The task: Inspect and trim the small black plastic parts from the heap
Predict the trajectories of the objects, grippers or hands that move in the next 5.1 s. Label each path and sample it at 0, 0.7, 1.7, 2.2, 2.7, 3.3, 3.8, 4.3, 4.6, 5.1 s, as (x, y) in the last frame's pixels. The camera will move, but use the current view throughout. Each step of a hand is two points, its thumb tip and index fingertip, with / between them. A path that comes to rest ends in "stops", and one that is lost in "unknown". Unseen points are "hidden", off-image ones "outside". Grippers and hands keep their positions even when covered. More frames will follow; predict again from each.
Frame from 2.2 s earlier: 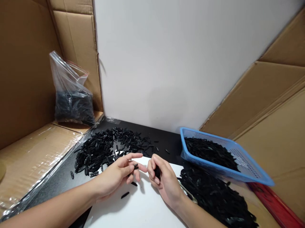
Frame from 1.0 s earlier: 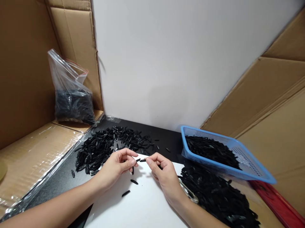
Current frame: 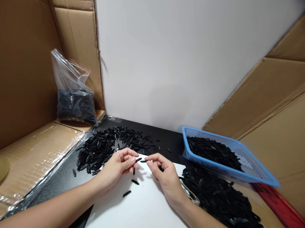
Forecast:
bunch of small black plastic parts: (161, 168) (160, 169) (160, 167) (159, 165) (159, 170) (158, 166) (159, 166) (159, 168) (156, 174) (149, 184)
small black plastic part: (139, 160) (143, 163) (143, 164) (145, 162) hidden hidden hidden hidden hidden hidden
small black plastic part: (134, 172) (134, 172) (134, 172) (134, 173) (141, 163) (143, 167) (143, 166) (145, 167) (150, 166) hidden
small black plastic part: (127, 193) (127, 193) (127, 193) (127, 193) (127, 193) (127, 193) (133, 166) (134, 162) (134, 160) (135, 156)
left hand: (141, 157)/(139, 157) (138, 172)/(140, 155) (137, 164)/(141, 143) (135, 168)/(136, 175) (143, 167)/(143, 160) (137, 187)/(131, 178) (139, 168)/(139, 163) (145, 184)/(143, 187) (139, 181)/(148, 183) (139, 159)/(141, 153)
right hand: (148, 159)/(147, 162) (144, 161)/(142, 167) (144, 162)/(145, 165) (147, 160)/(146, 158) (152, 154)/(153, 161) (144, 160)/(145, 164) (145, 160)/(147, 165) (147, 159)/(148, 168) (151, 155)/(151, 165) (137, 181)/(135, 186)

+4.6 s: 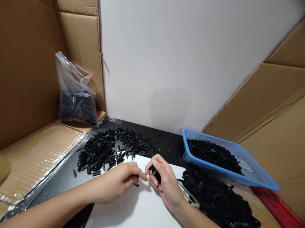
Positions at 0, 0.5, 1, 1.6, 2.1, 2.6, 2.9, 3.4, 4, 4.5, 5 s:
bunch of small black plastic parts: (157, 175) (150, 186) (161, 168) (160, 170) (160, 172) (160, 170) (153, 174) (158, 173) (158, 167) (157, 175) (161, 174)
small black plastic part: (135, 161) (136, 158) (137, 159) (139, 163) (140, 165) (140, 166) hidden hidden hidden hidden hidden
small black plastic part: (137, 185) (135, 183) (146, 162) (145, 166) (145, 168) (145, 167) hidden hidden hidden hidden hidden
bunch of small black plastic parts: hidden hidden hidden hidden hidden hidden hidden hidden (131, 163) (134, 171) (134, 174)
left hand: (139, 182)/(148, 185) (140, 160)/(142, 155) (143, 165)/(142, 157) (143, 168)/(145, 161) (144, 168)/(145, 164) (144, 167)/(146, 160) (141, 171)/(146, 155) (132, 159)/(137, 161) (139, 157)/(138, 158) (142, 161)/(145, 161) (145, 164)/(143, 173)
right hand: (152, 156)/(152, 166) (137, 183)/(135, 188) (148, 161)/(146, 162) (147, 164)/(147, 166) (148, 163)/(148, 169) (149, 160)/(149, 167) (141, 167)/(144, 173) (161, 150)/(157, 168) (147, 159)/(143, 160) (143, 168)/(138, 168) (145, 167)/(142, 164)

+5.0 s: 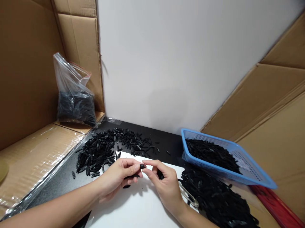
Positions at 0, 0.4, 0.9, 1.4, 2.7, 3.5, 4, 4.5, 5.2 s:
bunch of small black plastic parts: (133, 174) (128, 173) (126, 173) (125, 172) (127, 167) (128, 173) (128, 174) (130, 165) (130, 167)
left hand: (144, 164)/(142, 174) (138, 157)/(139, 165) (141, 160)/(135, 168) (139, 158)/(136, 165) (143, 163)/(138, 170) (140, 160)/(138, 160) (141, 158)/(138, 168) (141, 169)/(141, 161) (139, 169)/(141, 160)
right hand: (144, 167)/(141, 164) (145, 167)/(143, 167) (147, 164)/(145, 164) (147, 165)/(144, 163) (146, 166)/(141, 165) (147, 162)/(147, 169) (154, 156)/(156, 169) (146, 163)/(146, 168) (149, 160)/(154, 170)

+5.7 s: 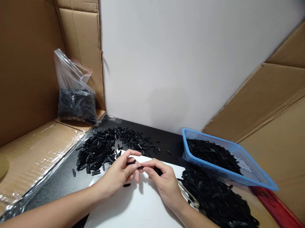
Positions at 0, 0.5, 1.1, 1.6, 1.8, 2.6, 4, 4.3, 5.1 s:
small black plastic part: (127, 185) (127, 185) (127, 185) (127, 185) (127, 185) (127, 185) (127, 185) (127, 185) (138, 169)
left hand: (144, 162)/(142, 157) (142, 159)/(142, 168) (146, 163)/(142, 175) (143, 163)/(142, 172) (138, 163)/(141, 160) (140, 162)/(140, 158) (142, 164)/(139, 156) (141, 166)/(141, 158) (138, 170)/(138, 173)
right hand: (144, 166)/(140, 166) (146, 162)/(145, 167) (146, 162)/(144, 161) (144, 166)/(141, 165) (145, 163)/(142, 164) (144, 165)/(142, 162) (148, 160)/(150, 169) stops

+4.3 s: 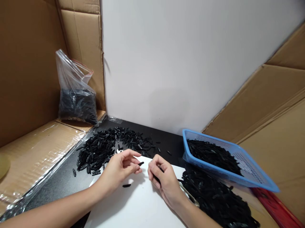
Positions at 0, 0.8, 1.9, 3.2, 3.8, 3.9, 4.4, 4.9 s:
bunch of small black plastic parts: (158, 174) (160, 168) (159, 166) (159, 167) (157, 170) (156, 170) (158, 169) (159, 167)
small black plastic part: (126, 186) (139, 169) hidden hidden hidden hidden hidden hidden
small black plastic part: hidden hidden hidden hidden hidden hidden (126, 162) (133, 164)
left hand: (141, 166)/(141, 159) (139, 170)/(139, 173) (134, 161)/(138, 166) (128, 159)/(130, 166) (141, 162)/(138, 154) (143, 164)/(139, 156) (123, 163)/(128, 160) (132, 165)/(133, 167)
right hand: (149, 161)/(151, 169) (147, 161)/(149, 168) (146, 160)/(150, 167) (145, 160)/(146, 166) (143, 164)/(140, 160) (143, 166)/(139, 164) (145, 162)/(144, 168) (146, 159)/(150, 167)

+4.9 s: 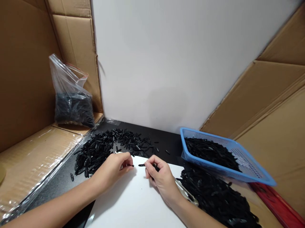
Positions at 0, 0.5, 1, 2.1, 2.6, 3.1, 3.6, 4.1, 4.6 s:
small black plastic part: (142, 165) (147, 162) hidden hidden hidden hidden hidden hidden hidden
small black plastic part: (131, 166) (136, 167) (136, 164) (135, 160) (138, 164) (141, 165) (143, 163) (144, 165) hidden
bunch of small black plastic parts: hidden hidden hidden hidden hidden (112, 164) (118, 168) (126, 172) (127, 166)
left hand: (129, 167)/(131, 169) (142, 170)/(142, 164) (141, 169)/(138, 162) (140, 162)/(140, 159) (142, 168)/(139, 162) (117, 172)/(113, 150) (125, 151)/(124, 158) (136, 156)/(135, 165) (141, 162)/(136, 165)
right hand: (143, 160)/(148, 169) (149, 156)/(153, 165) (140, 165)/(138, 163) (144, 163)/(146, 168) (143, 163)/(143, 162) (143, 160)/(144, 165) (145, 158)/(147, 164) (145, 158)/(150, 165) (139, 165)/(139, 167)

